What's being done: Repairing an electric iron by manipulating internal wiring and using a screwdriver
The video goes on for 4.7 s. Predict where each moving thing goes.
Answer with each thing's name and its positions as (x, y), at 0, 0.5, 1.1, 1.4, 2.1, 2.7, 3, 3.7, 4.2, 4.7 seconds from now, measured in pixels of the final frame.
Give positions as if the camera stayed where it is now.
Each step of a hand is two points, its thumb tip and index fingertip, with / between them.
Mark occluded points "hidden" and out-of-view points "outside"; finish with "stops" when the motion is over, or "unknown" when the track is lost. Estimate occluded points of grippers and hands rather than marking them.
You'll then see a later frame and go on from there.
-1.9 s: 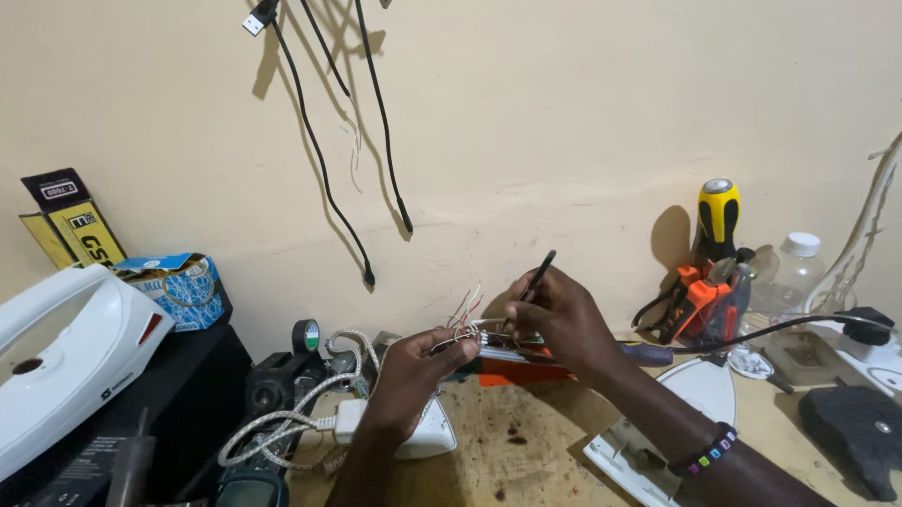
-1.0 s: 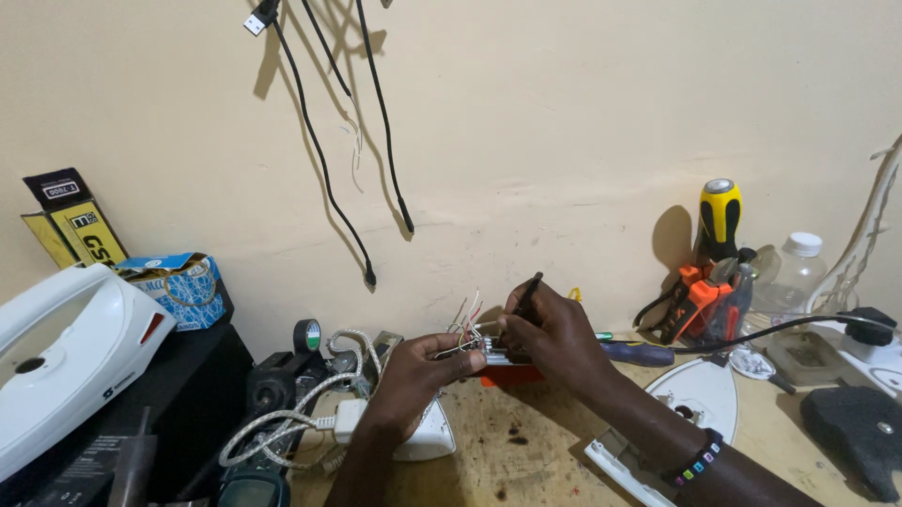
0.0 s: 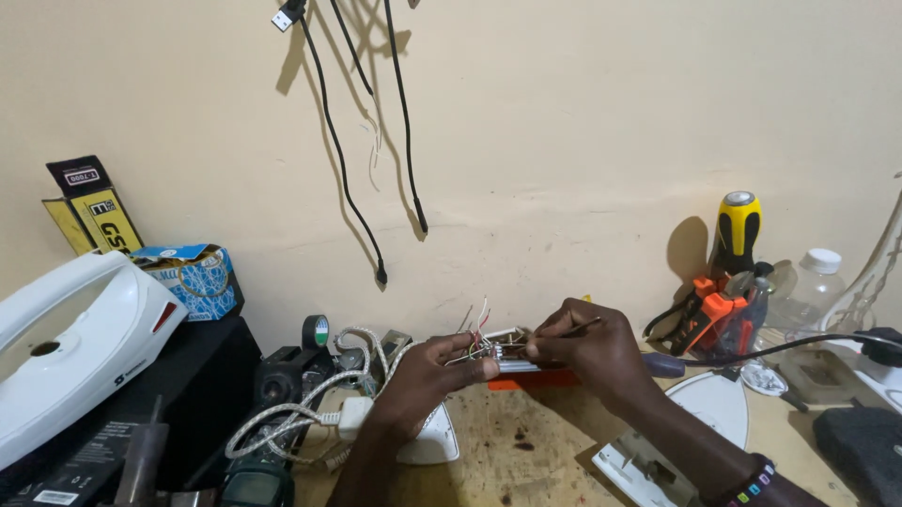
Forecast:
left hand: (494, 367)/(480, 335) (495, 372)/(486, 342) (495, 372)/(495, 347) (495, 371)/(489, 344) (495, 374)/(496, 347) (498, 372)/(487, 343) (499, 372)/(492, 345) (497, 374)/(494, 345) (500, 374)/(500, 350) (500, 371)/(503, 350)

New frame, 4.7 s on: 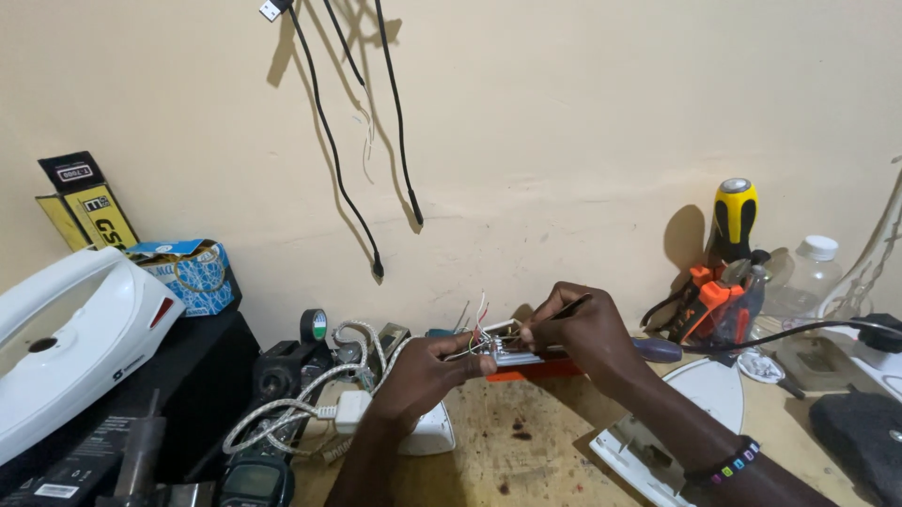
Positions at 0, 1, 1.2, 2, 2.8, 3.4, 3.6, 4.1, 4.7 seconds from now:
thin black tweezers: (562, 314) (551, 306) (529, 309) (538, 304) stops
left hand: (494, 362)/(498, 342) (494, 361)/(491, 337) (493, 359)/(491, 335) (485, 339)/(481, 315) stops
right hand: (526, 334)/(541, 332) (525, 304)/(516, 312) (521, 313)/(511, 319) (513, 307)/(516, 323) (512, 303)/(515, 318) (511, 303)/(516, 318) (512, 303)/(516, 318) (507, 299)/(524, 319) (509, 306)/(521, 324)

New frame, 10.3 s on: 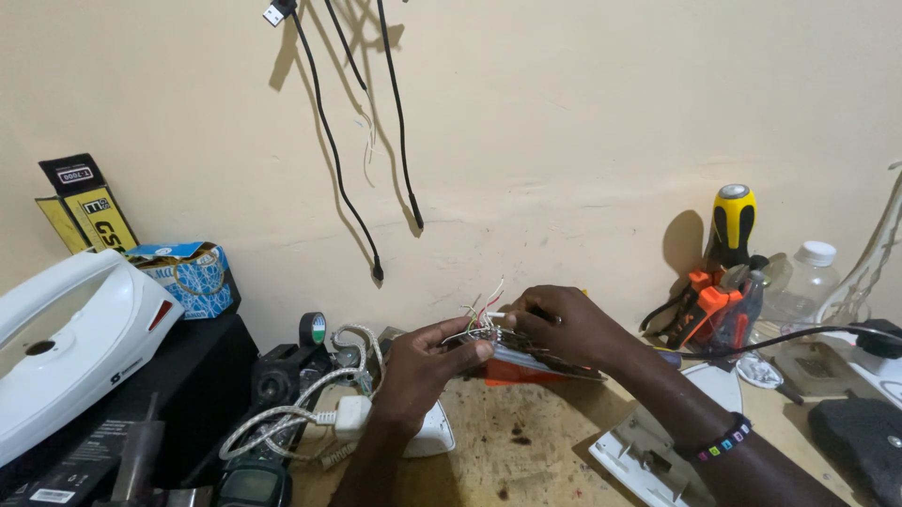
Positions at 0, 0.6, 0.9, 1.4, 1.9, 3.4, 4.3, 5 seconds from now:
iron soleplate with wiring: (526, 353) (524, 350) (523, 349) (523, 349) (524, 350) (520, 349) (512, 343) (520, 410)
left hand: (487, 348)/(478, 318) (485, 346)/(473, 316) (486, 346)/(474, 315) (485, 346)/(472, 314) (486, 346)/(474, 315) (483, 341)/(472, 312) (474, 338)/(463, 312) (457, 329)/(474, 316)
right hand: (509, 314)/(518, 328) (509, 310)/(518, 328) (509, 311)/(518, 328) (507, 311)/(521, 328) (513, 315)/(508, 324) (507, 308)/(511, 328) (530, 334)/(526, 331) (571, 435)/(521, 354)

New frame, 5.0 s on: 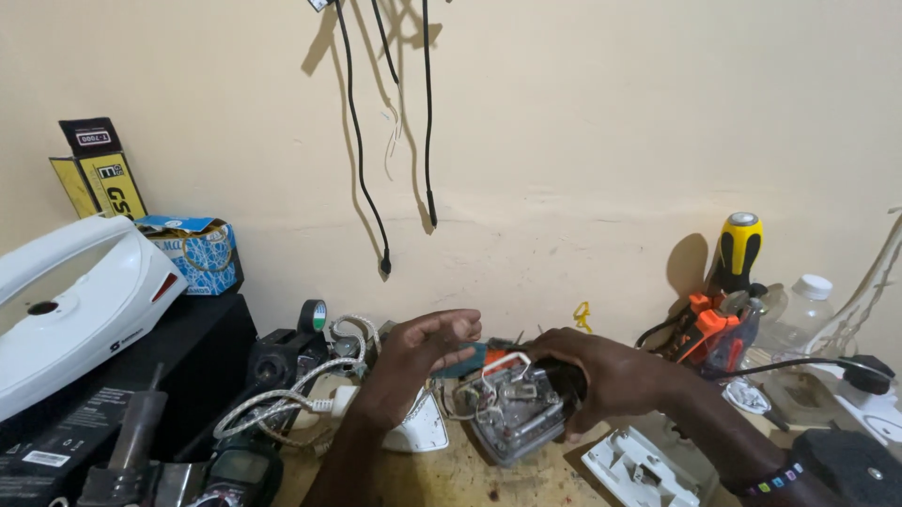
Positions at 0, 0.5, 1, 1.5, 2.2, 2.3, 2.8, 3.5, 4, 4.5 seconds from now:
iron soleplate with wiring: (524, 411) (516, 454) (522, 427) (522, 427) (522, 427) (522, 427) (522, 427) (522, 427) (520, 419) (514, 408)
thin black tweezers: hidden (547, 420) (592, 295) (813, 274) (801, 278) (802, 279) (796, 284) hidden hidden hidden
left hand: (465, 327)/(479, 317) (491, 364)/(504, 370) (482, 359)/(488, 361) (482, 350)/(491, 350) (481, 349)/(488, 352) (481, 350)/(489, 352) (481, 352)/(489, 355) (508, 364)/(494, 390) (512, 403)/(501, 410) (492, 397)/(488, 411)
right hand: (566, 441)/(522, 359) (578, 439)/(518, 414) (583, 316)/(583, 332) (794, 268)/(789, 277) (776, 274)/(777, 288) (776, 279)/(781, 291) (771, 280)/(771, 296) (648, 319)/(643, 320) (540, 415)/(520, 411) (536, 408)/(531, 406)

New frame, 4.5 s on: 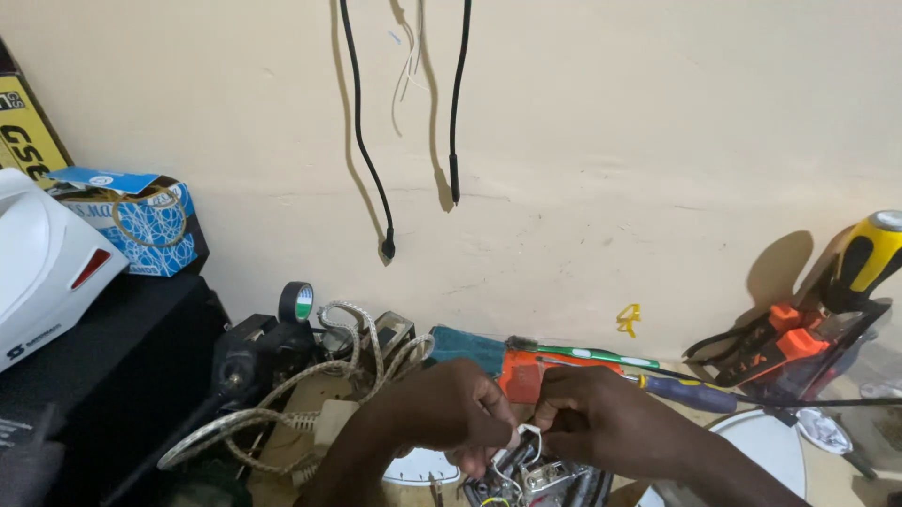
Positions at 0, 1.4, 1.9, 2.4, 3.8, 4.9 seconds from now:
iron soleplate with wiring: (543, 479) (529, 496) (534, 497) (546, 498) (563, 486) (568, 489)
left hand: (501, 437)/(497, 456) (494, 452)/(487, 462) (508, 456)/(491, 458) (517, 437)/(493, 470) (514, 444)/(499, 444) (524, 446)/(518, 461)
right hand: (549, 443)/(544, 441) (528, 459)/(523, 458) (529, 458)/(529, 450) (538, 450)/(530, 437) (559, 442)/(551, 437) (564, 448)/(558, 436)

